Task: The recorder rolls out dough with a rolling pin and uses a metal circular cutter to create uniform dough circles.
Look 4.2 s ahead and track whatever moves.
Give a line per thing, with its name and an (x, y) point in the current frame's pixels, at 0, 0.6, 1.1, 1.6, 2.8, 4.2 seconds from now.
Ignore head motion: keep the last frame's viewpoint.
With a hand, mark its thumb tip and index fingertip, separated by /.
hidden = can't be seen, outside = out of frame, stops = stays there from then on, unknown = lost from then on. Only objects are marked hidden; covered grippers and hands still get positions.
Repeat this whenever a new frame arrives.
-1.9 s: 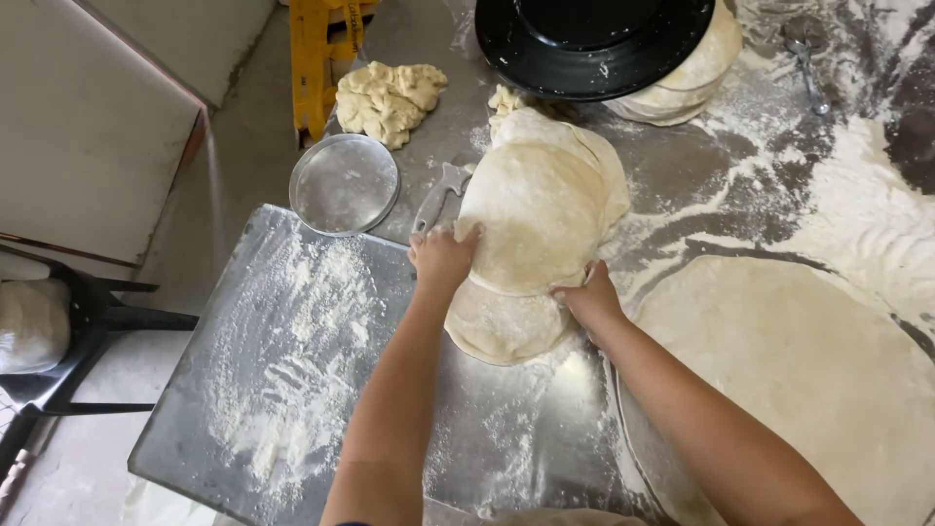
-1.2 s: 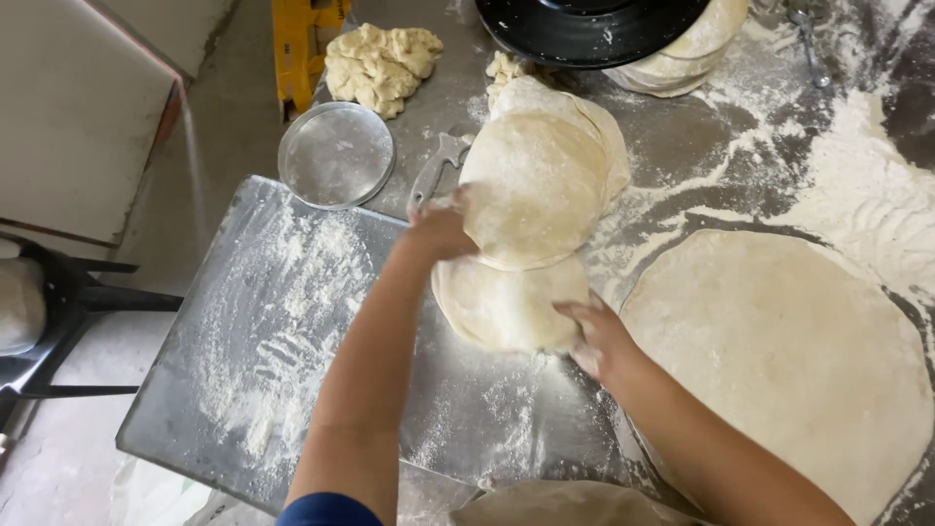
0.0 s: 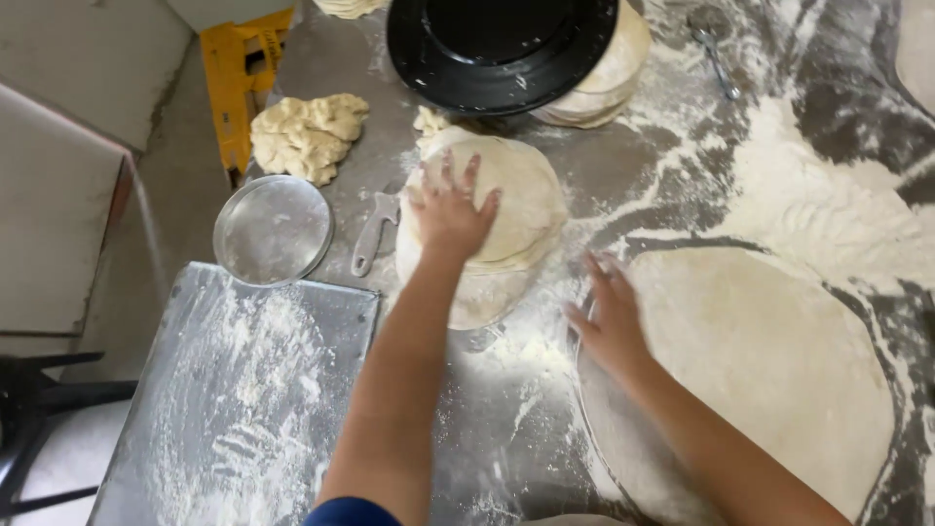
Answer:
stack of dough rounds: (489, 202) (467, 206) stops
large round dough sheet: (735, 387) (722, 391) (719, 402) outside (710, 434) (684, 412)
left hand: (498, 197)/(474, 158) (664, 367)/(668, 313) (680, 294)/(653, 275) (752, 407)/(776, 406) (725, 515)/(724, 453) (806, 407)/(792, 351)
right hand: (564, 306)/(587, 253) (750, 430)/(782, 381) (812, 324)/(830, 313) unknown

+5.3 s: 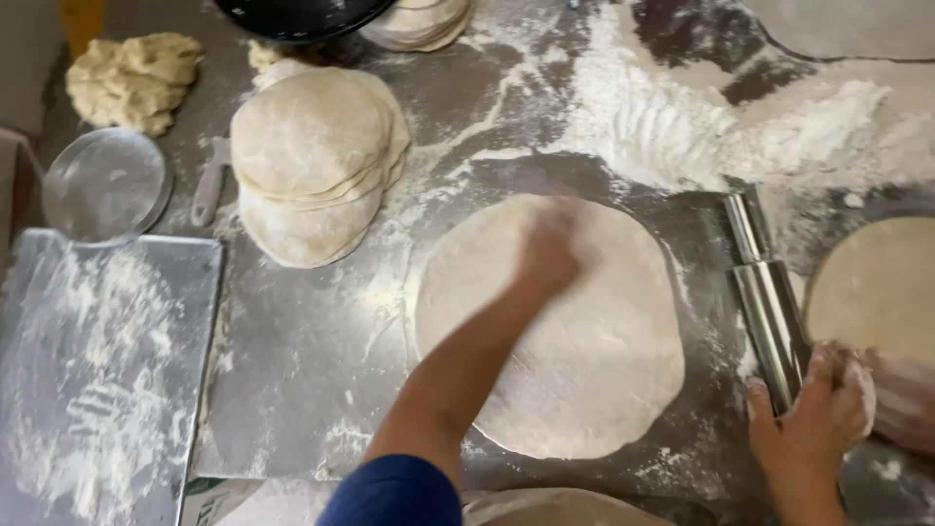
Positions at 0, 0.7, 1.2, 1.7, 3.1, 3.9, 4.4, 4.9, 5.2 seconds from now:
steel rolling pin: (774, 336) (755, 315) (507, 410) (391, 281) (546, 309) (545, 340) (529, 283) (507, 265) (475, 345)
left hand: (610, 265)/(591, 226) (576, 375)/(549, 318) (422, 438)/(417, 433) (322, 338)/(316, 348) (447, 326)/(442, 303) (465, 292)/(468, 280) (447, 248)/(441, 237) (425, 239)/(417, 237) (396, 313)/(390, 311)
right hand: (748, 386)/(817, 347) (745, 376)/(793, 363) (548, 422)/(523, 372) (431, 205)/(456, 209) (608, 255)/(609, 256) (638, 309)/(647, 327) (616, 254)/(626, 273) (585, 247)/(596, 262) (566, 333)/(577, 351)

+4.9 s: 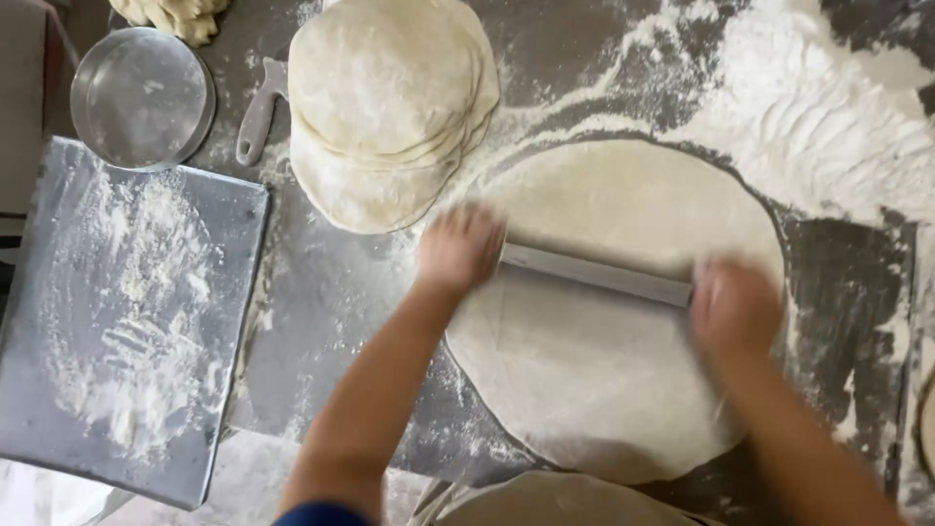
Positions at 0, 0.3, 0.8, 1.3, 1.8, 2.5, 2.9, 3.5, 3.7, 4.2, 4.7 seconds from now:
steel rolling pin: (596, 272) (542, 354) (523, 464) (767, 433) (689, 387) (723, 317) (617, 336) (608, 301) (635, 224) (564, 389) (530, 245)
left hand: (500, 223)/(490, 218) (455, 302)/(447, 296) (460, 374)/(456, 366) (792, 324)/(762, 307) (698, 280)/(685, 271) (696, 206)/(675, 198) (576, 234)/(571, 217) (535, 209)/(536, 193) (543, 162)/(538, 154) (464, 371)/(460, 362) (432, 282)/(428, 274)
right hand: (697, 265)/(705, 284) (651, 361)/(658, 380) (616, 502)/(621, 495) outside (761, 477)/(745, 482) (819, 391)/(807, 410) (705, 395)/(700, 413) (724, 300)/(720, 299) (747, 227)/(742, 246) (657, 355)/(661, 348) (590, 159)/(611, 165)

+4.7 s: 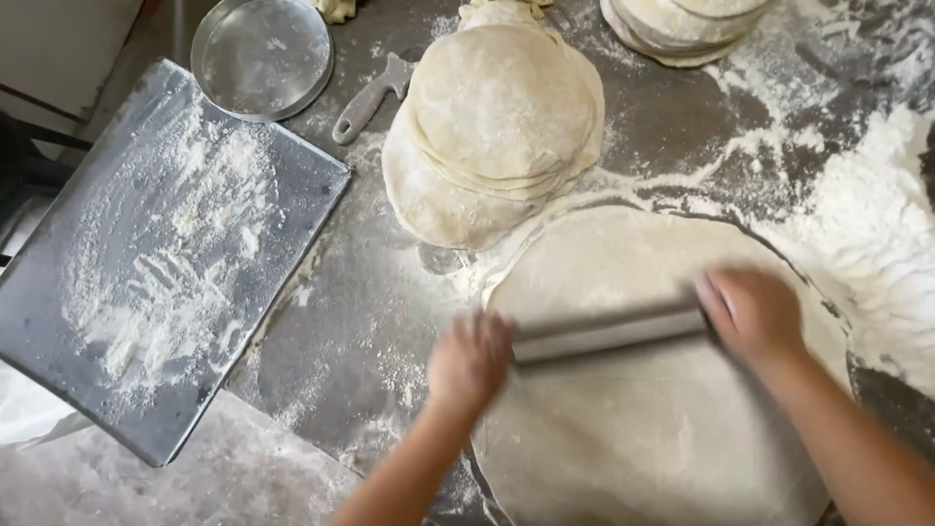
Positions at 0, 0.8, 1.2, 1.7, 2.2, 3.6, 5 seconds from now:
steel rolling pin: (608, 332) (715, 404) (639, 411) (593, 416) (633, 458) outside (832, 464)
left hand: (495, 334)/(491, 323) (617, 333)/(627, 307) (576, 316)/(575, 300) (535, 322)/(528, 311) (564, 367)/(570, 355) outside (799, 348)/(794, 334)
right hand: (696, 270)/(714, 281) (831, 422)/(829, 430) (760, 437)/(750, 455) (685, 479)/(682, 490) (731, 520)/outside outside outside

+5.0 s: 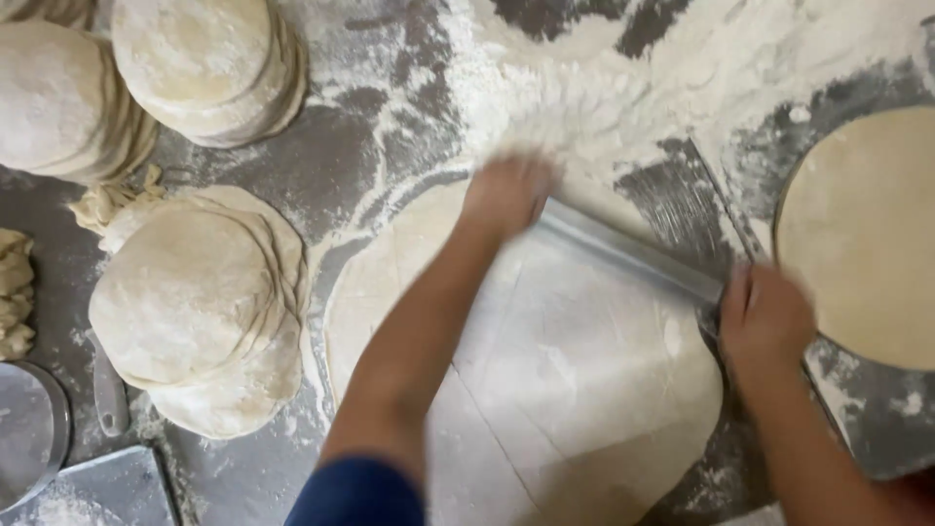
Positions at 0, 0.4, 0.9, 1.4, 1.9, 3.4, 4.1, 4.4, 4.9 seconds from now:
steel rolling pin: (631, 253) (538, 190) (500, 272) (521, 439) (543, 467) (404, 477) (618, 459) (620, 473) (739, 312)
left hand: (545, 203)/(541, 194) (437, 183)/(432, 185) (400, 276)/(391, 269) (423, 450)/(418, 440) (462, 524)/(447, 506) outside (528, 513)/(504, 496) (521, 459)/(526, 443) (687, 219)/(664, 217)
right hand: (735, 275)/(745, 299) (636, 187)/(648, 207) (578, 223)/(583, 235) (563, 302)/(571, 296) (558, 356)/(558, 344) (420, 387)/(439, 374) (652, 359)/(665, 361) (724, 434)/(706, 433) (836, 378)/(836, 400)

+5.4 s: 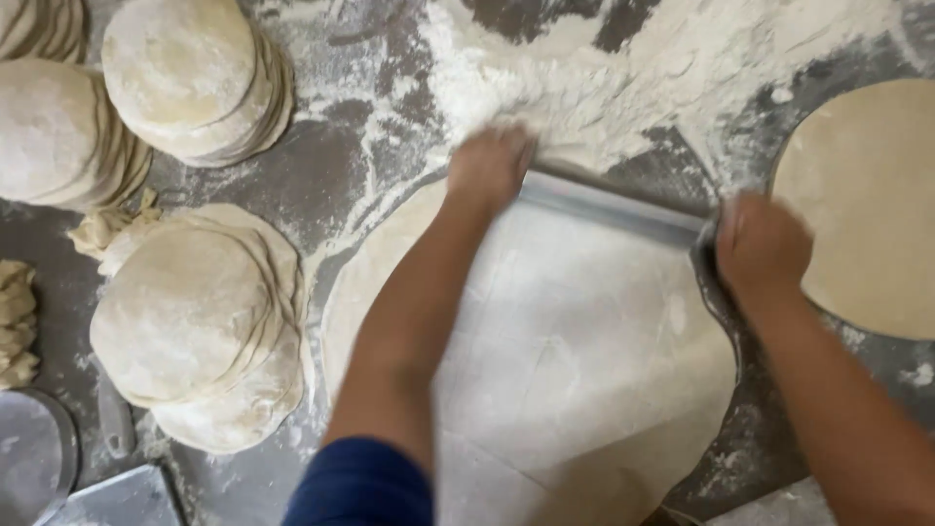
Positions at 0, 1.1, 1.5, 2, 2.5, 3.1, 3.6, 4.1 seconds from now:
steel rolling pin: (614, 209) (492, 336) (505, 423) (364, 352) (497, 365) (535, 469) (771, 307) (753, 304)
left hand: (529, 158)/(515, 161) (394, 364)/(389, 358) (422, 465)/(416, 454) (301, 421)/(295, 431) (406, 416)/(402, 409) (423, 483)/(408, 466) (618, 314)/(591, 261) (504, 292)/(468, 253)
right hand: (721, 224)/(731, 244) (564, 269)/(580, 275) (527, 313)/(537, 312) (344, 257)/(364, 250) (516, 272)/(524, 265) (611, 405)/(618, 397) (790, 399)/(853, 352) (775, 387)/(819, 333)

